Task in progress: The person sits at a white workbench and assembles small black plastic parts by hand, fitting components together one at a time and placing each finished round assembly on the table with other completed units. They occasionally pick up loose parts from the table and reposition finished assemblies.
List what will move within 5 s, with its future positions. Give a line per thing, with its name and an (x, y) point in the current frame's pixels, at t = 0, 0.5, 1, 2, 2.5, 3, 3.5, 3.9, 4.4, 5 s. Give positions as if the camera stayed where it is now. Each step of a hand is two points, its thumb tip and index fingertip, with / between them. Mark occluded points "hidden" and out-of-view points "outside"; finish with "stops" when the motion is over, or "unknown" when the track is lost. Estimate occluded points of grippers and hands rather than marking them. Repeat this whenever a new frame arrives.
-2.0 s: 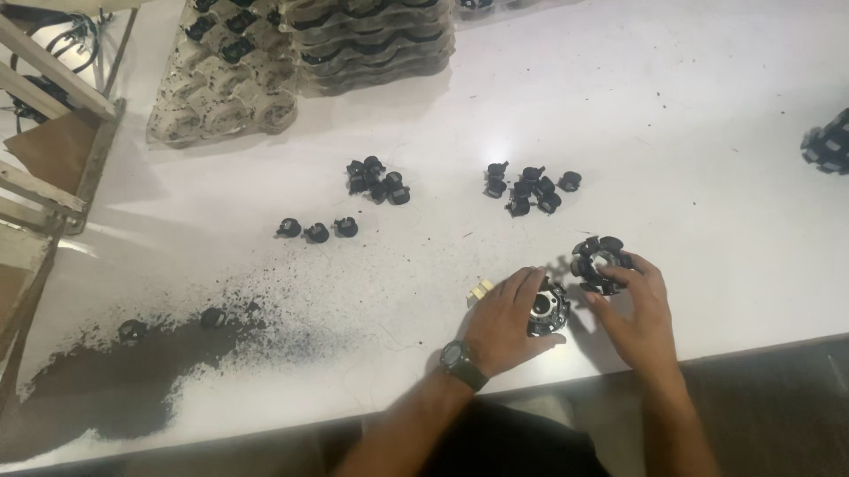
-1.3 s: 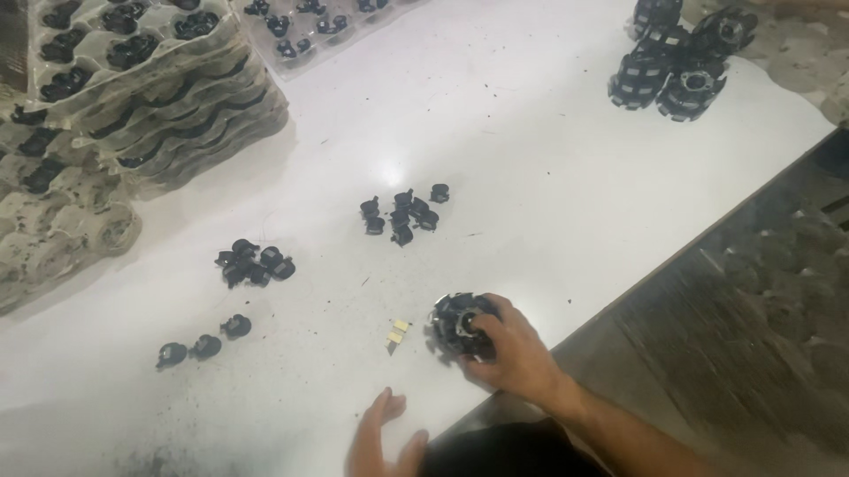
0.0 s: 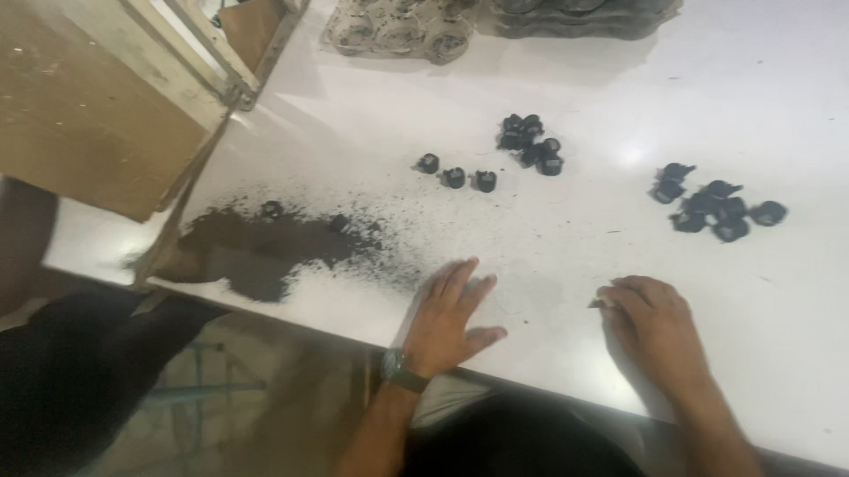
small blade with yellowish taped handle: (601, 303) (598, 320) hidden hidden hidden hidden (630, 354) (626, 347) (571, 341) (602, 358)
small black plastic bobbin: (338, 224) (338, 224) (338, 224) (338, 224) (338, 224) (338, 224) (338, 224) (537, 364) (567, 375) (592, 380)
small black plastic bobbin: (484, 180) (484, 180) (484, 180) (484, 180) (484, 180) (551, 240) (570, 291) stops
small black plastic bobbin: (427, 163) (427, 163) (427, 163) (427, 163) (427, 163) (542, 216) (554, 256) stops
small black plastic bobbin: (272, 209) (272, 209) (272, 209) (357, 173) (418, 205) (472, 233) (521, 259) stops
left hand: (492, 328)/(479, 278) (457, 409)/(456, 378) (344, 283)/(316, 260) (353, 162)/(348, 150) (456, 182)/(423, 144) (558, 258)/(569, 229) (518, 312)/(498, 288) (530, 373)/(541, 349) (551, 368)/(560, 350) (567, 391)/(582, 374)
right hand: (603, 309)/(600, 290) (620, 329)/(616, 313) (554, 384)/(548, 372) (570, 361)/(558, 347) (572, 365)/(562, 352) (589, 378)/(577, 365) (649, 374)/(664, 354) (645, 376)/(636, 361) (569, 393)/(576, 362) (589, 397)/(604, 372)

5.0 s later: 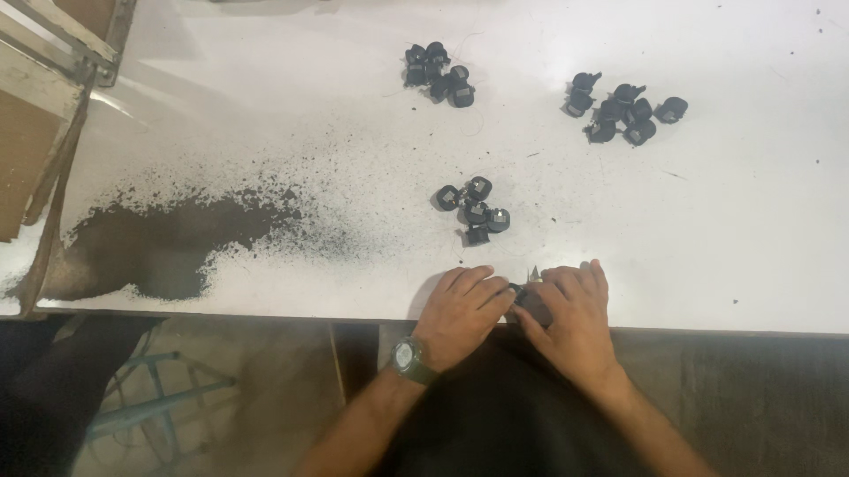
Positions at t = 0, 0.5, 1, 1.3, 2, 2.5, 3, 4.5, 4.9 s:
small blade with yellowish taped handle: (535, 276) (545, 272) (557, 271) (548, 281) (525, 309) (526, 310) (523, 315) (534, 269) (533, 267)
small black plastic bobbin: (519, 294) (508, 289) (505, 283) (505, 283) (506, 280) (509, 280) (504, 282) (514, 289) (510, 289)
left hand: (499, 310)/(509, 291) (499, 309)/(493, 291) (494, 299)/(492, 288) (494, 299)/(491, 286) (496, 295)/(495, 288) (495, 293)/(493, 284) (493, 291)/(492, 283) (507, 301)/(507, 292) (498, 290)/(493, 283)
right hand: (520, 311)/(529, 285) (550, 294)/(546, 279) (560, 276)/(563, 264) (544, 290)/(556, 278) (516, 302)/(518, 291) (516, 303)/(519, 293) (511, 305)/(516, 300) (521, 309)/(530, 279) (521, 309)/(529, 279)

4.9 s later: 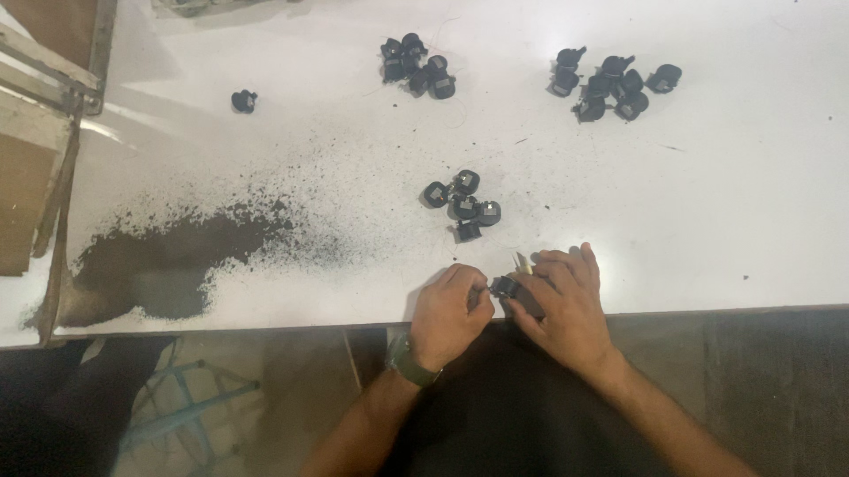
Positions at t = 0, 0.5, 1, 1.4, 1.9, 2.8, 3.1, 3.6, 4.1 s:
small blade with yellowish taped handle: (523, 264) (520, 313) (517, 313) (539, 273) (556, 227) (520, 262) (513, 311) stops
small black plastic bobbin: (504, 286) (510, 286) (509, 284) (533, 247) (638, 118) stops
small black plastic bobbin: (488, 213) (488, 213) (488, 213) (488, 213) (495, 224) (497, 285) stops
left hand: (486, 292)/(480, 285) (488, 295)/(481, 291) (486, 295)/(478, 291) (488, 279)/(483, 270) (489, 230)/(488, 217) (482, 299)/(479, 291) (483, 297)/(479, 288) (482, 302)/(478, 300) (479, 295)/(476, 291)
right hand: (514, 308)/(519, 277) (510, 308)/(514, 294) (511, 309)/(509, 295) (543, 276)/(542, 259) (564, 253)/(553, 235) (509, 298)/(510, 274) (506, 311)/(506, 294) stops

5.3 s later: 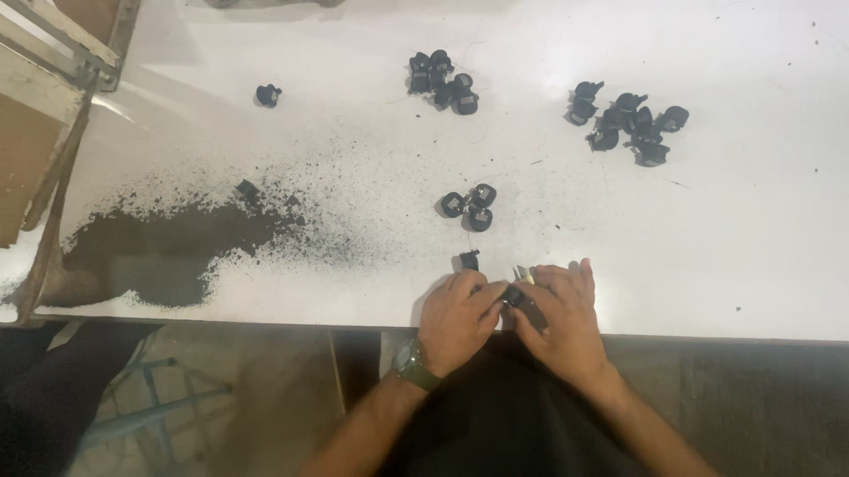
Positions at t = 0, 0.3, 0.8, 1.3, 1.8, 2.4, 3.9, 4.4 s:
small blade with yellowish taped handle: (523, 276) (514, 280) (518, 287) (525, 285) (524, 286) (525, 286) (556, 269) (515, 278)
small black plastic bobbin: (512, 295) (510, 303) (513, 311) (515, 304) (515, 304) (511, 305) (628, 157) (628, 157)
small black plastic bobbin: (468, 260) (468, 260) (468, 260) (468, 260) (468, 260) (468, 260) (471, 261) (507, 296)
left hand: (498, 307)/(503, 285) (496, 318)/(493, 301) (499, 317)/(500, 306) (497, 325)/(496, 318) (498, 321)/(499, 313) (493, 307)/(486, 303) (483, 272)/(464, 252) (496, 312)/(499, 295)
right hand: (516, 314)/(517, 283) (519, 319)/(514, 291) (517, 325)/(514, 298) (517, 323)/(520, 297) (515, 324)/(520, 300) (517, 324)/(518, 294) (568, 278)/(561, 267) (509, 319)/(509, 285)

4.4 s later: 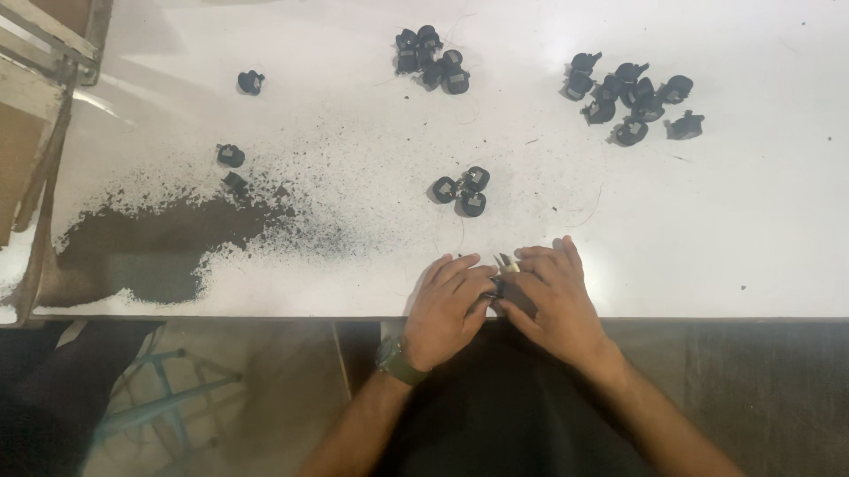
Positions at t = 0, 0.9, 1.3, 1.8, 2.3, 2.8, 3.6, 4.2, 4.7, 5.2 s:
small blade with yellowish taped handle: (508, 265) (519, 315) (519, 316) (521, 317) (517, 320) (511, 310) (519, 271) stops
small black plastic bobbin: (499, 285) (497, 286) (496, 285) (499, 284) (493, 286) (495, 289) (505, 292) (510, 291) stops
left hand: (489, 301)/(491, 285) (483, 302)/(481, 293) (484, 301)/(483, 297) (488, 297)/(486, 291) (485, 299)/(485, 290) (477, 301)/(471, 296) (482, 300)/(479, 292) (484, 298)/(484, 289) (493, 303)/(491, 294) (497, 301)/(496, 290)
right hand: (503, 307)/(502, 273) (510, 318)/(511, 302) (509, 313)/(511, 301) (510, 311)/(513, 304) (507, 315)/(508, 308) (515, 315)/(505, 306) (508, 308)/(515, 283) stops

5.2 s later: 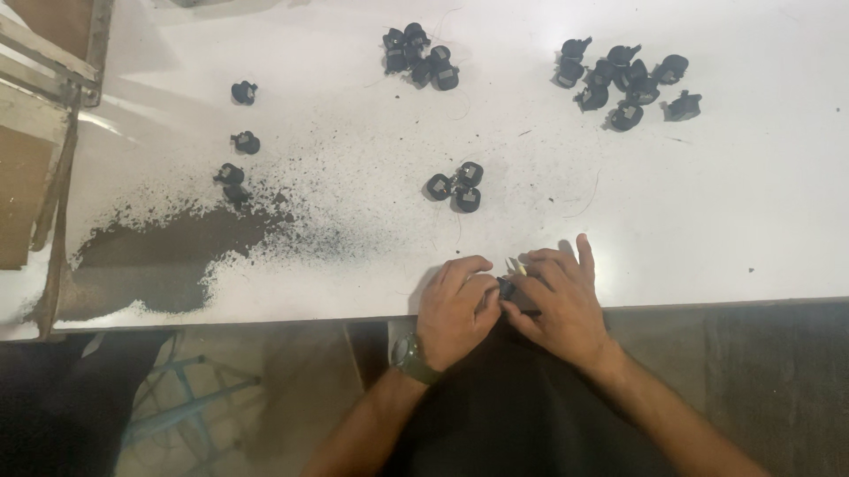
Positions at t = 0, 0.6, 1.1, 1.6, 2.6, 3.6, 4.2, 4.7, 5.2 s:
small blade with yellowish taped handle: (516, 266) (522, 286) (521, 313) (539, 231) (516, 261) (519, 308) (517, 310) (502, 290) (523, 253)
small black plastic bobbin: (507, 288) (500, 288) (496, 285) (587, 119) stops
small black plastic bobbin: (467, 199) (467, 199) (467, 199) (468, 197) (501, 280) (496, 280) (494, 276) stops
small black plastic bobbin: (439, 187) (439, 187) (439, 187) (432, 162) (426, 148) stops
left hand: (493, 294)/(491, 283) (487, 291)/(479, 289) (489, 296)/(482, 292) (490, 206)/(450, 192) (487, 296)/(491, 280) (484, 296)/(483, 293) (484, 291)/(482, 286) (481, 295)/(482, 290) (485, 284)/(486, 258)
right hand: (508, 304)/(513, 278) (516, 304)/(517, 289) (511, 308)/(508, 296) (553, 247)/(549, 232) (505, 299)/(510, 269) (509, 307)/(508, 291) (509, 305)/(511, 297) (509, 301)/(501, 292) (524, 288)/(520, 268)

